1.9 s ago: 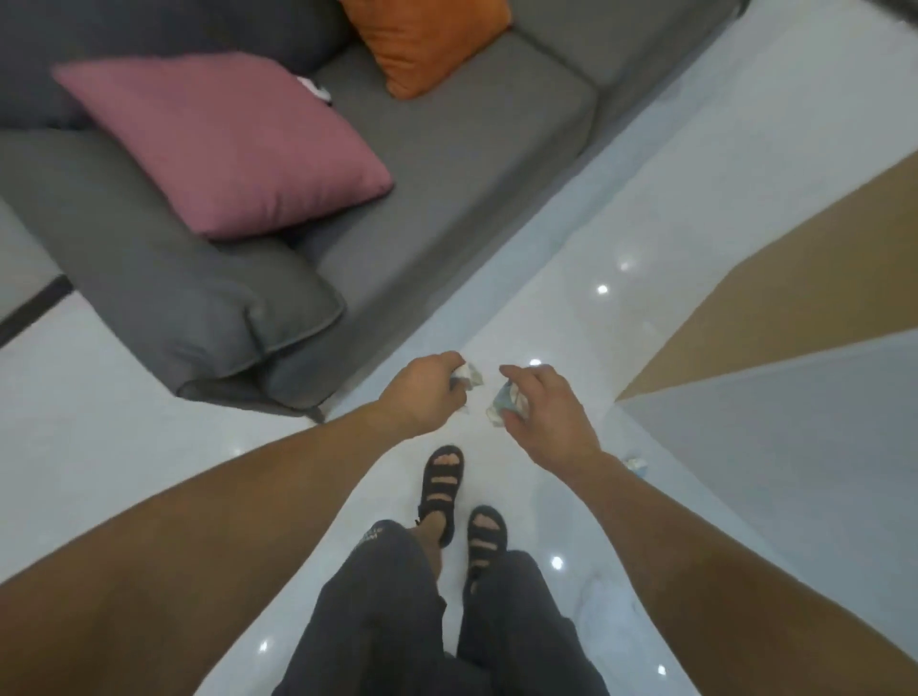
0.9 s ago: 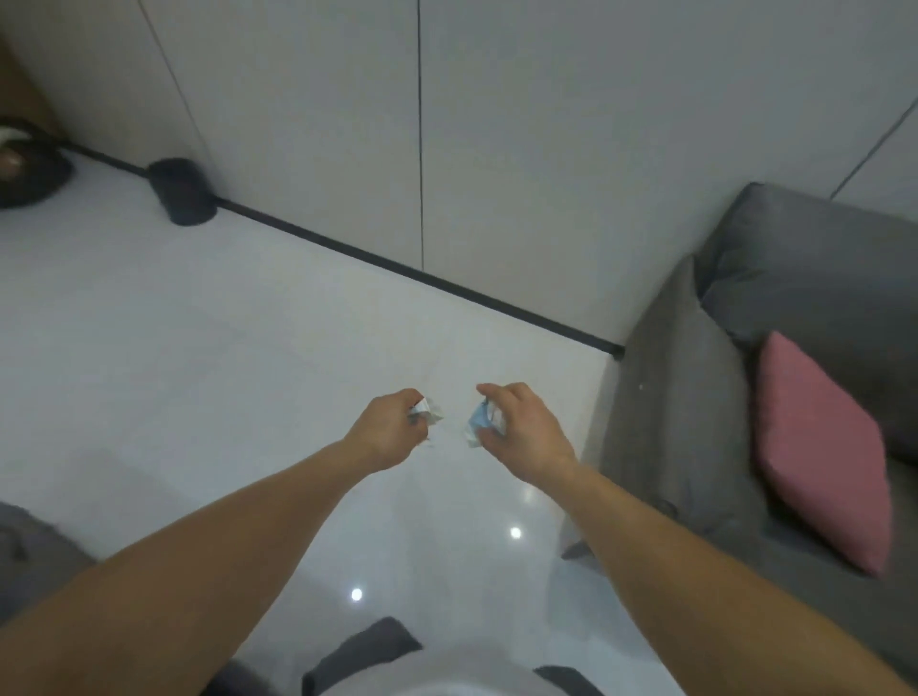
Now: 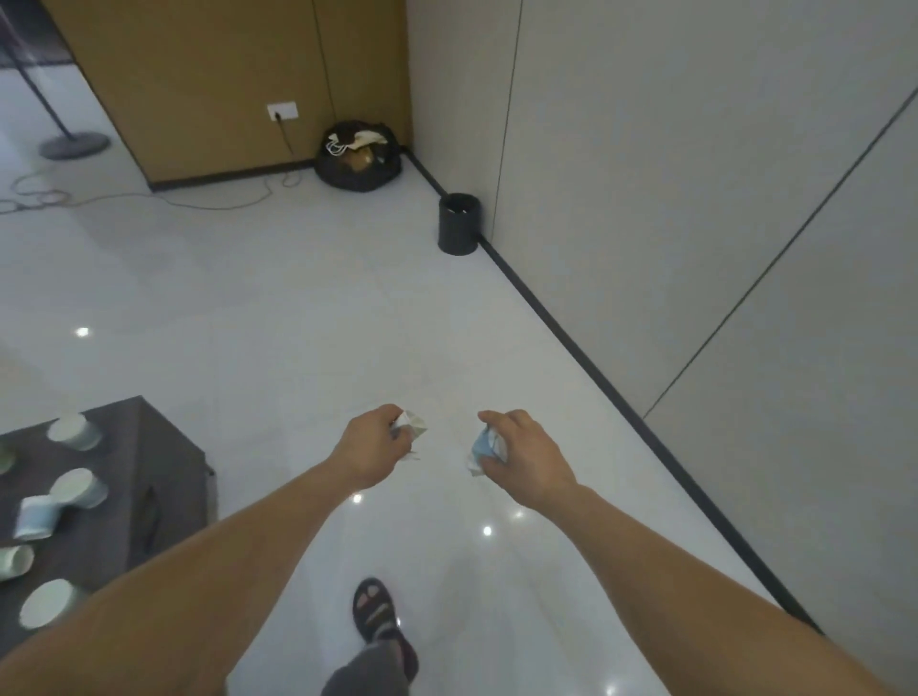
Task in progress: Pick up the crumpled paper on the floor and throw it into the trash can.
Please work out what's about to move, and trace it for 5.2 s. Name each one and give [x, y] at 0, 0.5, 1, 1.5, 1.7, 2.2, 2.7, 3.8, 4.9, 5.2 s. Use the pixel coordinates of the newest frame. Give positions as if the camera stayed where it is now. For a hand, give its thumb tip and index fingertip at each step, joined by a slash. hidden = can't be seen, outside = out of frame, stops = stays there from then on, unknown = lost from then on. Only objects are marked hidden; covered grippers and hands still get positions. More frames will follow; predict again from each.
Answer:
crumpled white paper cup: [410, 425] [371, 270] [394, 173] [388, 132] [392, 112] [428, 91] [445, 114] hidden hidden hidden
crumpled blue and white paper cup: [488, 448] [428, 290] [430, 180] [418, 138] [416, 121] [443, 99] [456, 119] hidden hidden hidden
left hand: [403, 429]/[401, 434] [367, 272]/[366, 277] [391, 174]/[390, 178] [386, 133]/[385, 135] [389, 113]/[390, 115] [427, 92]/[427, 93] [442, 111]/[442, 115] [454, 155]/[455, 156] [477, 115]/[500, 116] [467, 133]/[493, 136]
right hand: [485, 455]/[482, 411] [425, 295]/[425, 270] [428, 183]/[426, 164] [416, 139]/[415, 126] [414, 122]/[415, 110] [442, 99]/[443, 91] [457, 117]/[460, 115] [461, 161]/[472, 158] [460, 132]/[480, 130] [442, 149]/[458, 148]

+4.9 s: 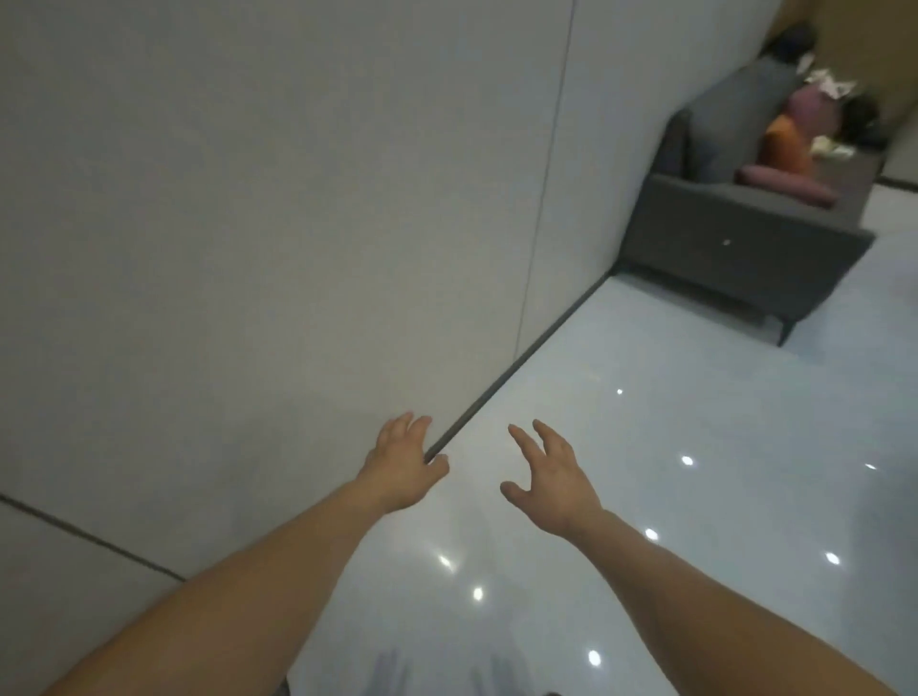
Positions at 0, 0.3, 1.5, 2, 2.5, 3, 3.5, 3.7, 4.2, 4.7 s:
left hand: [445, 453]/[423, 413] [626, 394]/[606, 355] outside outside outside outside outside outside outside outside
right hand: [503, 480]/[516, 421] [677, 432]/[698, 381] outside outside outside outside outside outside outside outside

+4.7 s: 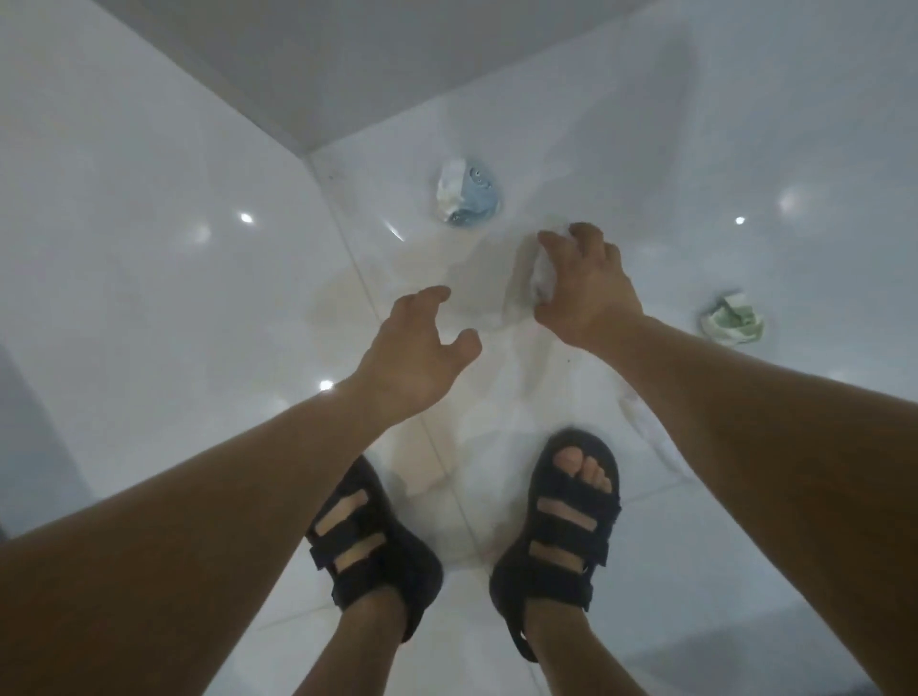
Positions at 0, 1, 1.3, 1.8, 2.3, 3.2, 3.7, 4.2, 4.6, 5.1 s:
crumpled blue and white paper ball: [468, 192] [451, 258] [369, 298] hidden hidden hidden hidden hidden hidden hidden
pale lavender paper ball: [545, 273] [346, 331] [227, 327] hidden hidden hidden hidden hidden hidden hidden
left hand: [476, 326]/[444, 280] [362, 351]/[337, 318] [259, 362]/[188, 278] unknown
right hand: [538, 302]/[546, 234] [452, 277]/[433, 235] [347, 326]/[322, 232] unknown

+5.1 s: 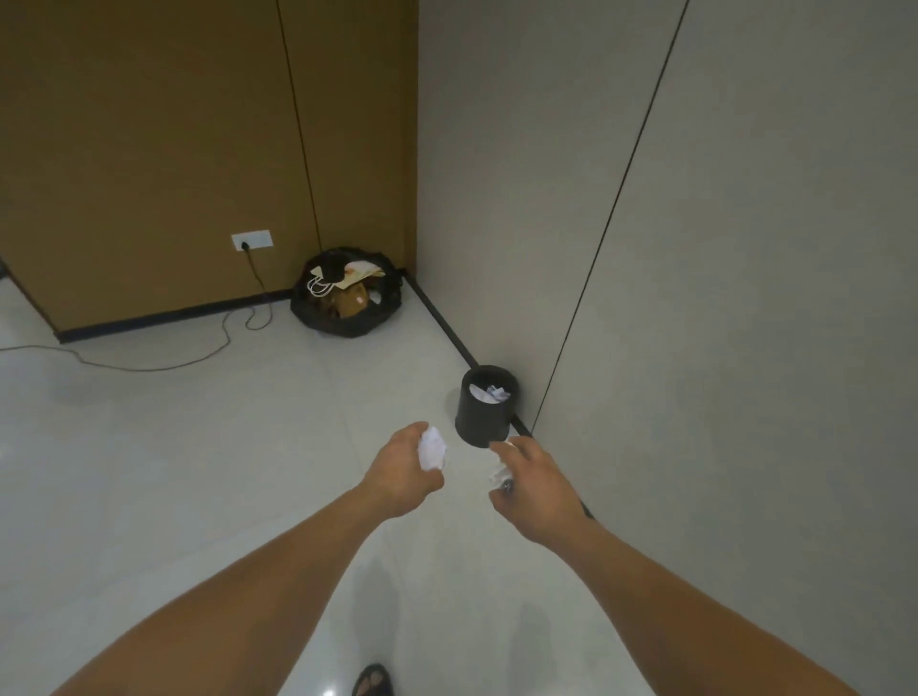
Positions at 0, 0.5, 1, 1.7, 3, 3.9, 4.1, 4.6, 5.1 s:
crumpled blue and white paper ball: [503, 476] [494, 356] [513, 311] [500, 376] hidden hidden hidden hidden hidden
pale lavender paper ball: [432, 449] [455, 335] [483, 293] [488, 372] hidden hidden hidden hidden hidden
left hand: [443, 474]/[423, 424] [457, 349]/[450, 325] [485, 300]/[479, 289] [491, 375]/[489, 368] [531, 296]/[554, 284] outside outside unknown
right hand: [496, 488]/[492, 442] [488, 361]/[492, 337] [509, 315]/[512, 300] [497, 379]/[501, 368] [526, 316]/[557, 310] outside outside unknown

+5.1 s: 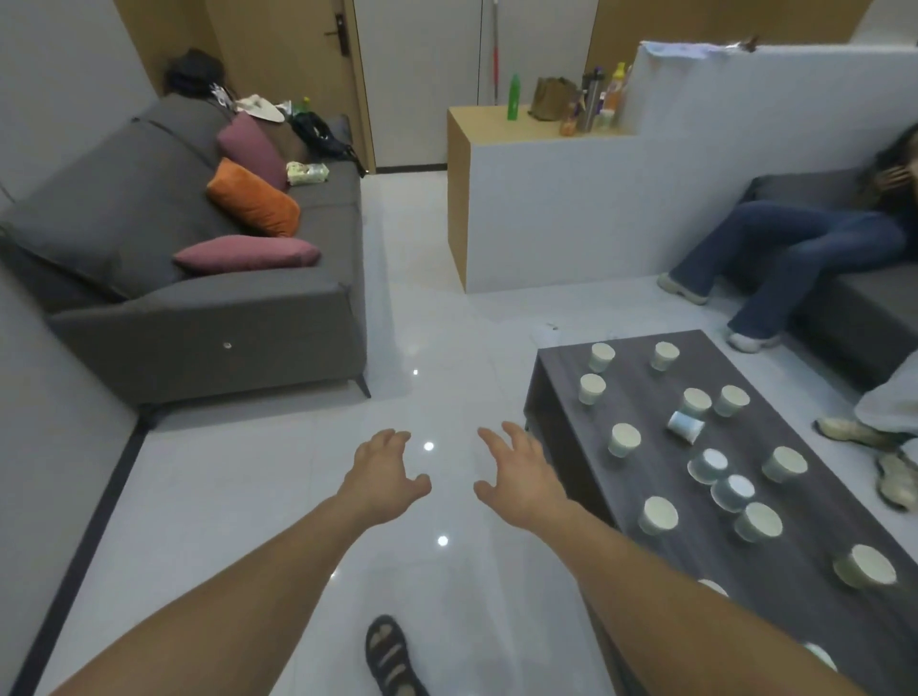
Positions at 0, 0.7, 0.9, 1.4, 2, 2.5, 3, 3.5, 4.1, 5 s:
white tissue: [546, 337] [546, 337] [546, 337] [546, 337] [546, 337] [546, 337] [534, 332] [535, 310] [530, 312] [600, 206]
crumpled green and white paper cup: [552, 326] [552, 326] [552, 326] [552, 326] [552, 326] [552, 326] [552, 326] [552, 326] [551, 319] [605, 223]
left hand: [426, 476]/[403, 430] [463, 269]/[454, 251] [478, 240]/[469, 225] [501, 204]/[496, 197] [545, 223]/[543, 222] [544, 303]/[544, 302] [531, 324]/[536, 317] [535, 312]/[538, 310] [530, 310]/[530, 310] [595, 203]/[596, 201]
right hand: [479, 479]/[485, 424] [494, 291]/[504, 266] [506, 258]/[514, 236] [523, 221]/[531, 207] [563, 241]/[569, 233] [549, 323]/[555, 313] [539, 333]/[539, 334] [544, 306]/[540, 305] [549, 320]/[551, 319] [598, 222]/[609, 224]

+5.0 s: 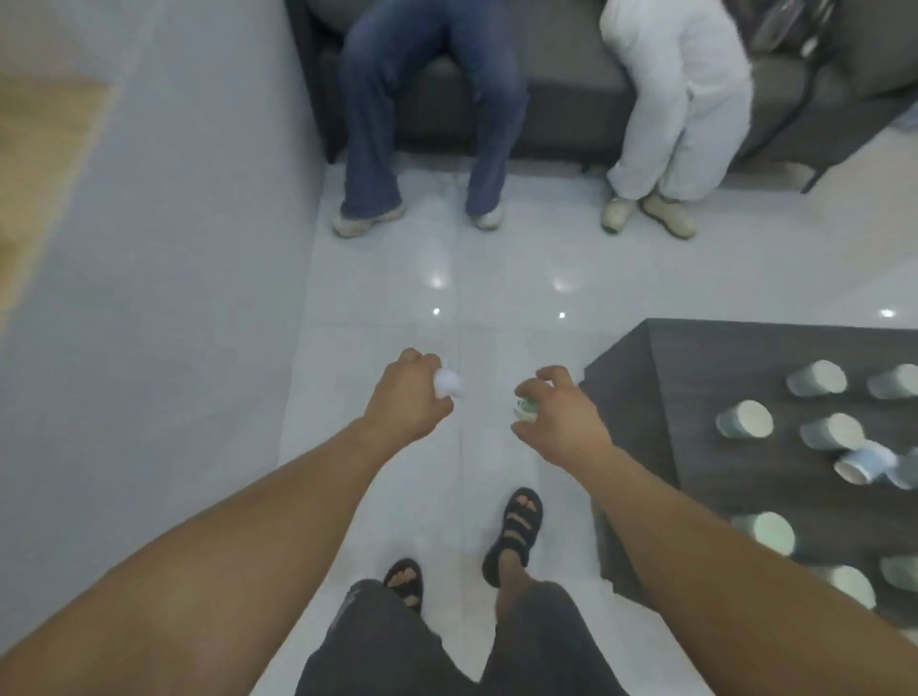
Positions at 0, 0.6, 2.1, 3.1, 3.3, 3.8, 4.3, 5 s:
white tissue: [448, 383] outside hidden hidden hidden hidden outside outside
crumpled green and white paper cup: [526, 408] outside hidden hidden hidden hidden outside hidden
left hand: [442, 396]/[436, 388] outside unknown
right hand: [518, 423]/[517, 392] outside unknown

